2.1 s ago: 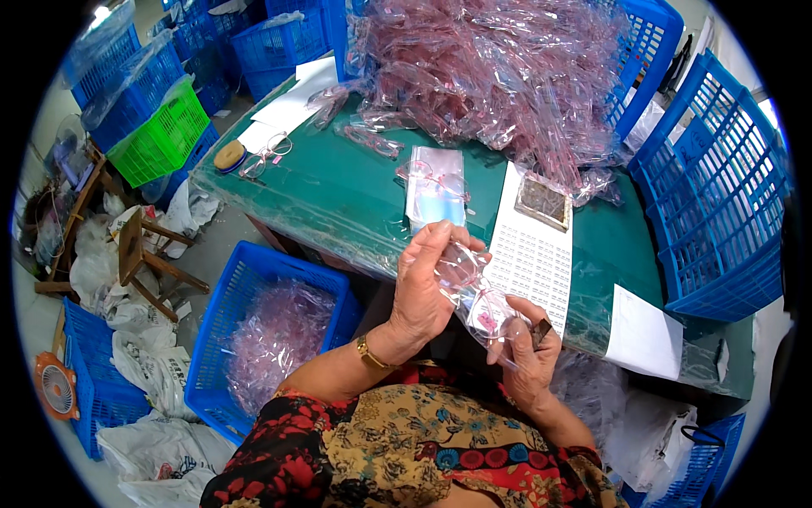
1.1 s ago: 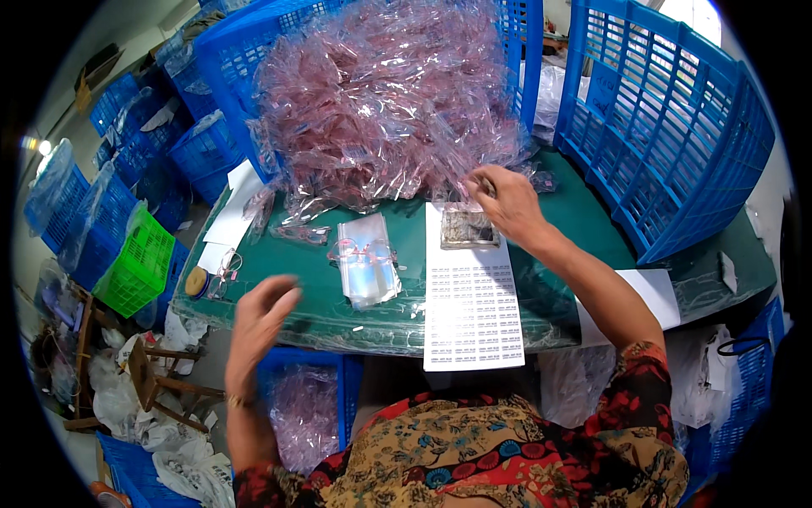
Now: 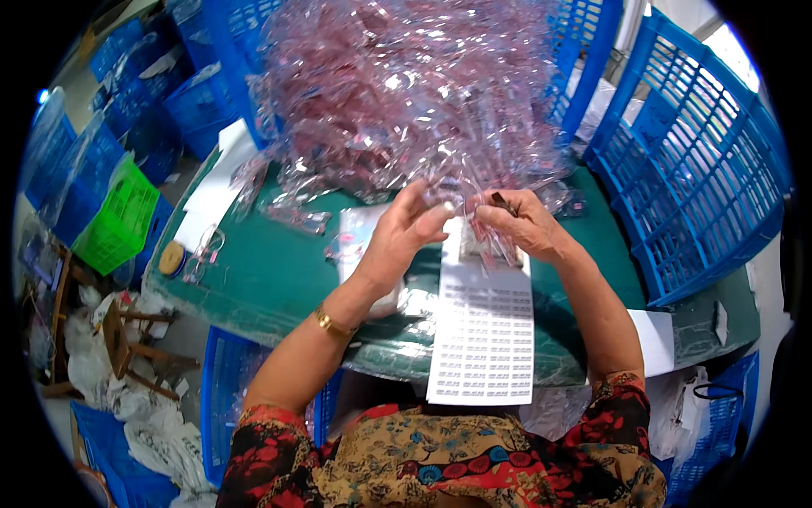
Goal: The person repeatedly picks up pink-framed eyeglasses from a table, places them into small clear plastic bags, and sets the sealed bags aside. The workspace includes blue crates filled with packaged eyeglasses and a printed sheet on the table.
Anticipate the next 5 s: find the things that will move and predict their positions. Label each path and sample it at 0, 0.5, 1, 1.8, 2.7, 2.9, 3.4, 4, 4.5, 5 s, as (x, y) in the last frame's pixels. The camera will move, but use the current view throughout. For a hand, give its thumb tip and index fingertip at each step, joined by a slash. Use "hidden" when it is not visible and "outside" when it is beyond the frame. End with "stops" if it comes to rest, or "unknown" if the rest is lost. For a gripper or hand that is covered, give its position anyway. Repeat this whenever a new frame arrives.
dark metal tweezers: (502, 204) (487, 237) (543, 263) (517, 192) (591, 260) (588, 252) (563, 215) (501, 219) (535, 215) (522, 212)
pink-framed eyeglasses: (475, 218) (422, 228) (488, 268) (526, 282) (564, 276) (586, 278) stops
pink-framed eyeglasses: hidden hidden hidden hidden (554, 221) (554, 221) (540, 206) (467, 247) (455, 217) (445, 210)
bunch of clear plastic bags: (447, 197) (403, 218) (367, 221) (390, 249) (390, 228) (395, 237) (399, 250) (404, 244) (381, 235) (376, 230)
left hand: (439, 204)/(439, 180) (368, 182)/(391, 179) (337, 180)/(355, 178) (402, 194)/(420, 199) (395, 188)/(405, 191) (395, 192)/(407, 197) (407, 212)/(414, 203) (420, 210)/(415, 225) (384, 187)/(389, 201) (371, 184)/(376, 198)
right hand: (484, 207)/(477, 218) (456, 243)/(449, 220) (517, 261)/(500, 256) (510, 195)/(519, 189) (569, 265)/(573, 264) (572, 252)/(575, 252) (554, 219)/(556, 213) (489, 225)/(472, 234) (507, 216)/(503, 213) (499, 211)/(493, 205)

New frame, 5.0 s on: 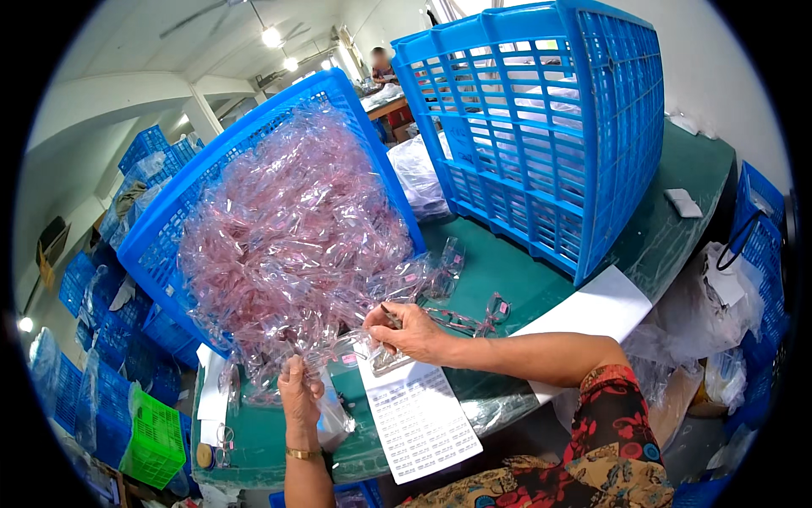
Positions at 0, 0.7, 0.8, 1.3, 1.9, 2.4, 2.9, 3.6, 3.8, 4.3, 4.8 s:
dark metal tweezers: (392, 317) (406, 315) (404, 317) (404, 330) (414, 338) (510, 296) (460, 253) (481, 254) (461, 251) (384, 305) (392, 314)
pink-framed eyeglasses: (349, 347) (338, 351) (335, 351) (337, 352) (332, 352) (431, 326) (424, 330) stops
pink-framed eyeglasses: hidden (441, 273) (441, 273) (441, 273) (441, 273) (441, 273) (447, 273) (457, 278) (424, 276) (338, 346) (339, 339)
bunch of clear plastic bags: (313, 385) (306, 382) (304, 382) (304, 385) (287, 377) (302, 385) (314, 388) (324, 398) (326, 393) (320, 392) (310, 388)
left hand: (291, 358)/(301, 364) (291, 358)/(298, 365) (290, 358)/(298, 366) (294, 360)/(301, 368) (277, 359)/(284, 360) (282, 359)/(284, 356) (313, 363)/(314, 353) (309, 358)/(329, 357) (314, 358)/(332, 355) (307, 357)/(318, 364) (293, 358)/(305, 363)
right hand: (371, 330)/(368, 327) (384, 328)/(382, 325) (381, 328)/(381, 329) (387, 319)/(381, 337) (388, 320)/(386, 326) (487, 293)/(485, 299) (461, 257)/(451, 250) (476, 265)/(475, 258) (446, 269)/(447, 268) (368, 320)/(366, 319) (376, 316)/(377, 329)

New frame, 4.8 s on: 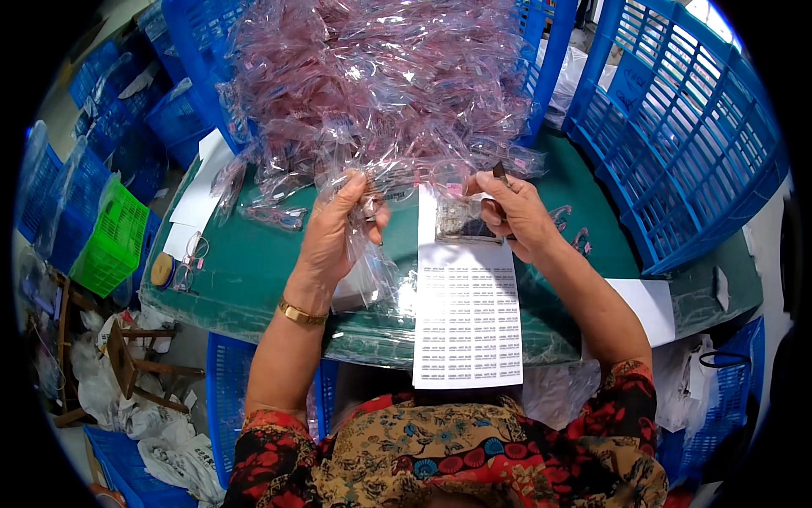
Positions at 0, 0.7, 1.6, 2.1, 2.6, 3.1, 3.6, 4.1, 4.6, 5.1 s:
dark metal tweezers: (501, 185) (509, 197) (519, 205) (512, 234) (531, 232) (591, 214) (476, 197) (464, 209) (493, 146) (461, 185)
pink-framed eyeglasses: (431, 179) (438, 184) (446, 201) (438, 202) (465, 195) (521, 205) (541, 218) stops
bunch of clear plastic bags: (359, 222) (360, 224) (368, 220) (356, 212) (350, 214) (369, 215) (367, 222) (388, 227) (409, 239) (391, 231)
left hand: (357, 175)/(369, 188) (377, 182)/(378, 198) (392, 199)/(394, 207) (380, 191)/(372, 206) (359, 174)/(365, 186) (373, 177)/(371, 194) (385, 178)/(393, 194) (407, 199)/(414, 195) (437, 237)/(441, 222) (402, 200)/(410, 182)
right hand: (485, 177)/(470, 191) (493, 167)/(469, 180) (502, 178)/(482, 194) (492, 198)/(475, 211) (519, 192)/(508, 195) (565, 200)/(571, 203) (439, 210)/(438, 216) (429, 213)/(428, 213) (457, 144)/(452, 142) (432, 200)/(425, 196)

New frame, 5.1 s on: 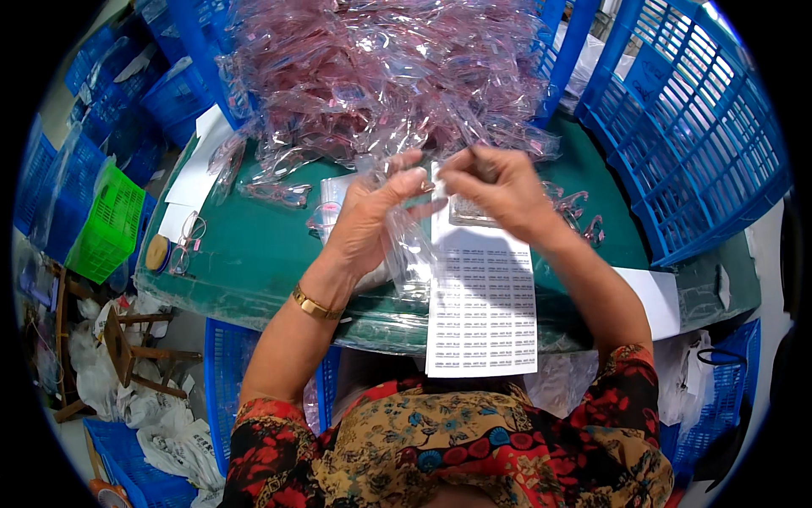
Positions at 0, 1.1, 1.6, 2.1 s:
dark metal tweezers: (480, 163) (459, 162) (510, 120) (475, 159)
bunch of clear plastic bags: (403, 210) (393, 189) (361, 186) (348, 191)
pink-framed eyeglasses: hidden (427, 148) (429, 134) (406, 147)
left hand: (417, 176)/(424, 158) (401, 156)/(407, 165) (344, 140)/(365, 139) (330, 140)/(348, 141)
right hand: (448, 178)/(441, 174) (449, 166)/(444, 143) (483, 116)/(476, 123) (452, 154)/(438, 150)

